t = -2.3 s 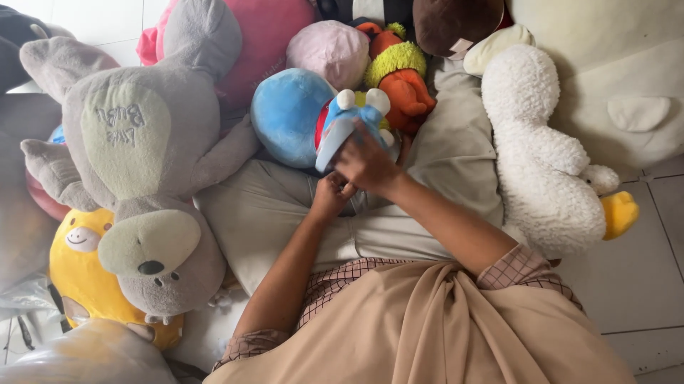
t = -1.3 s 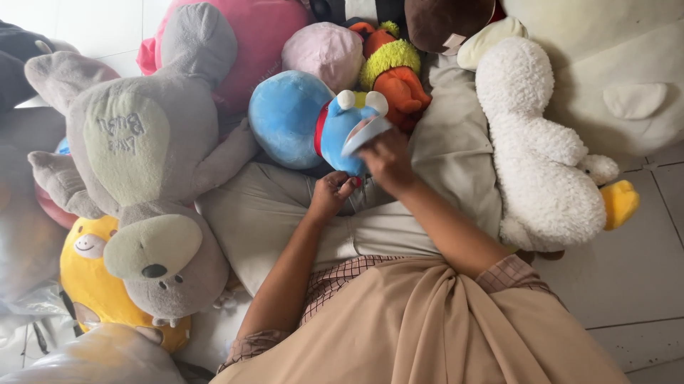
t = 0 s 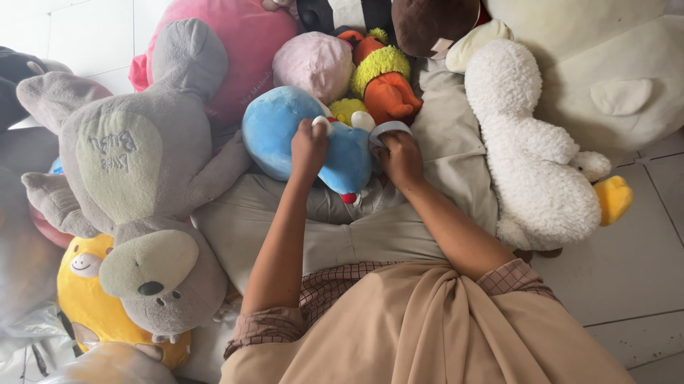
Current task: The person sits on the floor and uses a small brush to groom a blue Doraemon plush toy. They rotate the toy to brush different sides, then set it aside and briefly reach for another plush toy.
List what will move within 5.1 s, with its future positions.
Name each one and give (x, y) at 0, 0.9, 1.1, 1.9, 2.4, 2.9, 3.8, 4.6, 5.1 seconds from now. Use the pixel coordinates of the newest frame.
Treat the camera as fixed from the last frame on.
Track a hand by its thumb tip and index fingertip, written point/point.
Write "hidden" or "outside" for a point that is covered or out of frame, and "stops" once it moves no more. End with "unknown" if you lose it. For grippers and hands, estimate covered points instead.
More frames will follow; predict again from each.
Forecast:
blue Doraemon plush toy: (310, 141) (306, 150) (310, 148) (307, 147) (311, 142) (313, 147) (308, 151) (309, 117) (315, 159)
small pale blue brush: (389, 131) (354, 143) (383, 129) (377, 141) (401, 119) (392, 130) (399, 118) (401, 121) (388, 135)
left hand: (321, 123)/(317, 126) (315, 158)/(322, 152) (315, 154)/(323, 148) (312, 153)/(317, 145) (271, 151)/(278, 141) (336, 141)/(311, 116) (324, 136)/(318, 141) (223, 128)/(247, 124) (258, 195)/(239, 175)
right hand: (379, 147)/(380, 134) (344, 160)/(349, 158) (373, 143)/(375, 143) (365, 154)/(366, 157) (388, 130)/(396, 120) (376, 146)/(380, 138) (389, 131)/(395, 121) (401, 127)/(406, 128) (383, 135)/(392, 126)

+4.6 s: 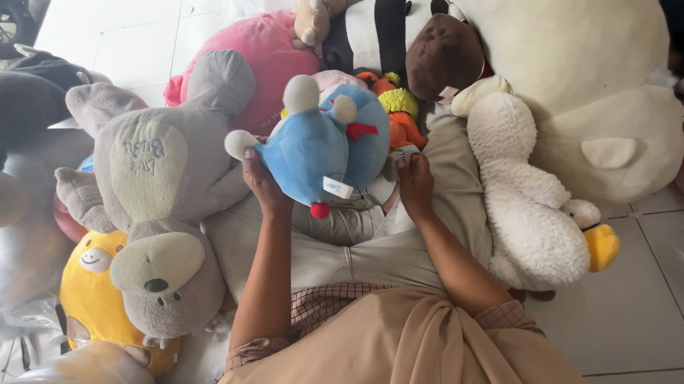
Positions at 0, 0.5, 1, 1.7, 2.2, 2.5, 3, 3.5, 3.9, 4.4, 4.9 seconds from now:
blue Doraemon plush toy: (321, 144) (322, 183) (318, 188) (331, 185) (338, 190) (339, 188) (347, 166) (307, 147) (299, 144) (324, 145) (667, 279)
small pale blue brush: (404, 156) (391, 168) (398, 161) (384, 160) (415, 144) (396, 162) (390, 140) (387, 126) (380, 143) (372, 164) (365, 183)
left hand: (243, 146)/(265, 145) (265, 210)/(250, 190) (301, 207)/(283, 202) (342, 230)/(328, 222) (346, 234)/(331, 226) (343, 230)/(329, 222) (346, 187)/(331, 165) (257, 129)/(256, 136) (238, 139)/(243, 147) (242, 139)/(268, 135) (551, 305)/(548, 269)
right hand: (403, 161)/(408, 162) (387, 167)/(395, 160) (394, 164)/(402, 162) (371, 175)/(371, 172) (403, 155)/(402, 146) (383, 173)/(380, 164) (387, 154)/(387, 134) (381, 125)/(390, 111) (358, 182)/(365, 168) (389, 171)/(409, 126) outside

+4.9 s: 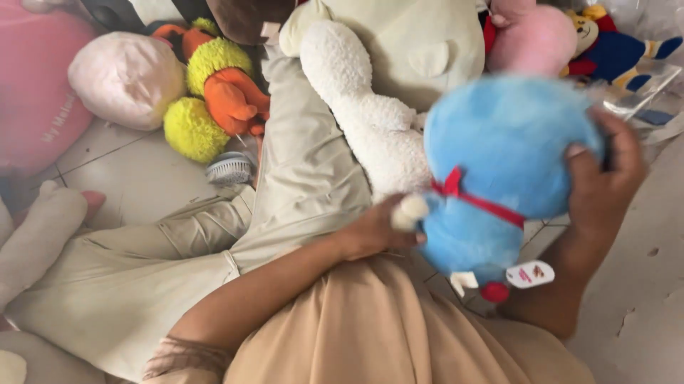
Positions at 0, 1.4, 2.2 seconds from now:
left hand: (424, 240)/(417, 201) (129, 139)/(137, 136) (127, 135)/(137, 124)
right hand: (578, 150)/(597, 111) (141, 75)/(145, 28) outside

